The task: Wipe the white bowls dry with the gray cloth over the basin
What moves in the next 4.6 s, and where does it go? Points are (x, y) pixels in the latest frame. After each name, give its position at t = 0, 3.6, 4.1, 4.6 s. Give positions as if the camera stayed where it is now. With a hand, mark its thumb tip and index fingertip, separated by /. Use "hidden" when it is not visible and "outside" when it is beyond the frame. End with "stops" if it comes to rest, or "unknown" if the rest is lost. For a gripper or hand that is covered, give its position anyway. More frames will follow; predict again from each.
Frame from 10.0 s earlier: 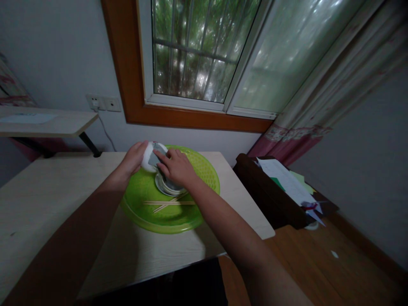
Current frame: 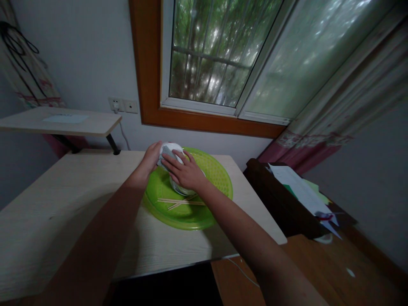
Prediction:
gray cloth: (168, 156) (193, 165) (191, 159) (181, 160)
right hand: (171, 174)/(161, 163) (198, 154)/(201, 147) (189, 155)/(188, 153) (181, 163)/(178, 160)

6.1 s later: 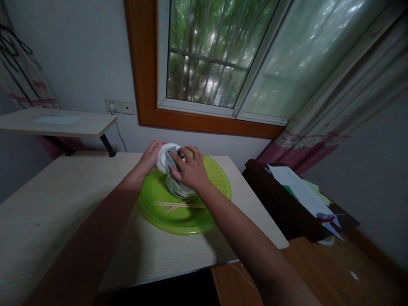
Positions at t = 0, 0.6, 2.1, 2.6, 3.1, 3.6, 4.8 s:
left hand: (163, 143)/(166, 145) (160, 144)/(162, 146) (154, 141)/(154, 142) (157, 140)/(154, 140) (159, 142)/(159, 142) (160, 144)/(160, 143) (155, 142)/(156, 143)
right hand: (172, 167)/(169, 154) (169, 171)/(165, 158) (179, 166)/(174, 156) (174, 168)/(167, 159) (174, 168)/(167, 156) (170, 170)/(166, 157) (181, 162)/(177, 151)

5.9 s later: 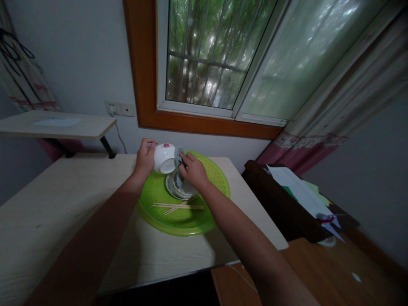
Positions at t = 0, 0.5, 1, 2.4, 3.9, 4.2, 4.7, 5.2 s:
gray cloth: (179, 163) (181, 167) (182, 168) (187, 160) (172, 163) (180, 160) (184, 164) (185, 167)
left hand: (155, 144)/(155, 144) (151, 143)/(151, 143) (153, 143)/(152, 144) (163, 147)/(165, 141) (159, 144)/(158, 144) (159, 144)/(160, 144) stops
right hand: (181, 164)/(178, 153) (180, 165)/(180, 164) (173, 166)/(175, 159) (186, 155)/(181, 148) (174, 171)/(164, 163) (181, 163)/(174, 153) (185, 160)/(178, 153) (185, 157)/(180, 151)

